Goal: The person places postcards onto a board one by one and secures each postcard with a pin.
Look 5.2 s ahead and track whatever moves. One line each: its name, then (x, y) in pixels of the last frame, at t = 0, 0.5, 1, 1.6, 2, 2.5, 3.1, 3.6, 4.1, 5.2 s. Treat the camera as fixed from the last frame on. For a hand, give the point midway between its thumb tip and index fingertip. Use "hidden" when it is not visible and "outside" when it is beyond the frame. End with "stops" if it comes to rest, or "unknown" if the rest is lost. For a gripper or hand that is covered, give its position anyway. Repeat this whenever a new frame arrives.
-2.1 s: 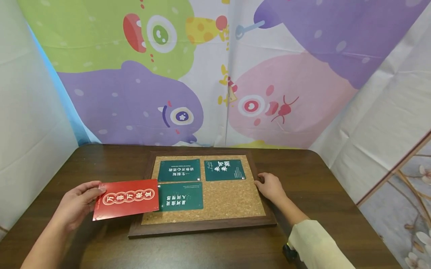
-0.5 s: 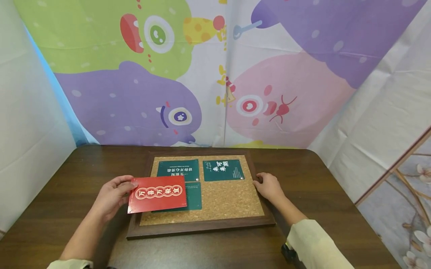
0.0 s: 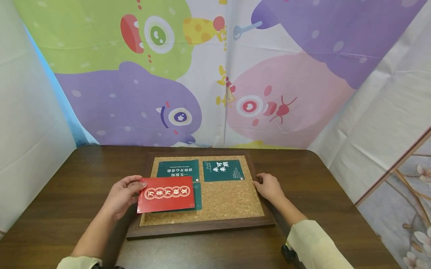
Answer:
red postcard: (166, 194) (174, 193) (181, 193) (192, 194) (198, 194) (205, 195) (213, 195) (219, 195) (223, 196) (227, 197)
left hand: (147, 177) (154, 177) (160, 177) (171, 179) (177, 179) (184, 179) (191, 179) (197, 180) (201, 180) (206, 182)

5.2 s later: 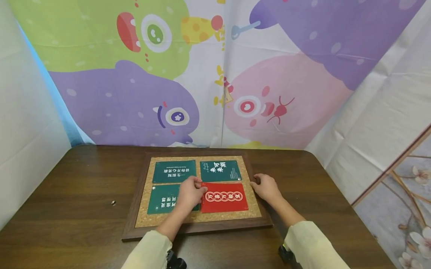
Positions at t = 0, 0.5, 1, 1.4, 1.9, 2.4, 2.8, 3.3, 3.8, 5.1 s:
left hand: (203, 183) (205, 182) (204, 184) (205, 185) (205, 183) (199, 179) (191, 179) (180, 180) (167, 182) (138, 188)

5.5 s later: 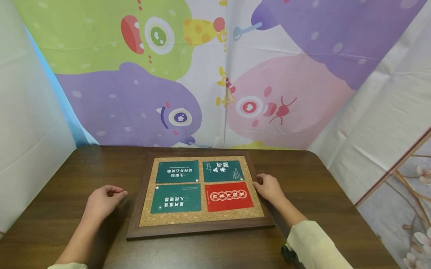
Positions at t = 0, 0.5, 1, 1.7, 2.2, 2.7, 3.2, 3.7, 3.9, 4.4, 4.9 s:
left hand: (127, 190) (119, 194) (120, 197) (120, 197) (118, 197) (119, 193) (125, 190) (128, 188) (130, 187) (136, 187) (143, 185)

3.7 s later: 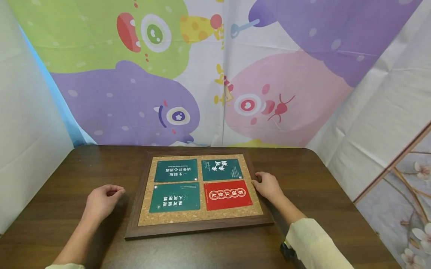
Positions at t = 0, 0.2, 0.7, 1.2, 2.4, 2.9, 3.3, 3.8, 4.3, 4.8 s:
left hand: (126, 188) (128, 187) (134, 186) (141, 185) (162, 183) (170, 183) (173, 182) (182, 181) (190, 181) (198, 181)
right hand: (251, 175) (250, 175) (249, 176) (247, 177) (236, 180) (233, 182) (232, 183) stops

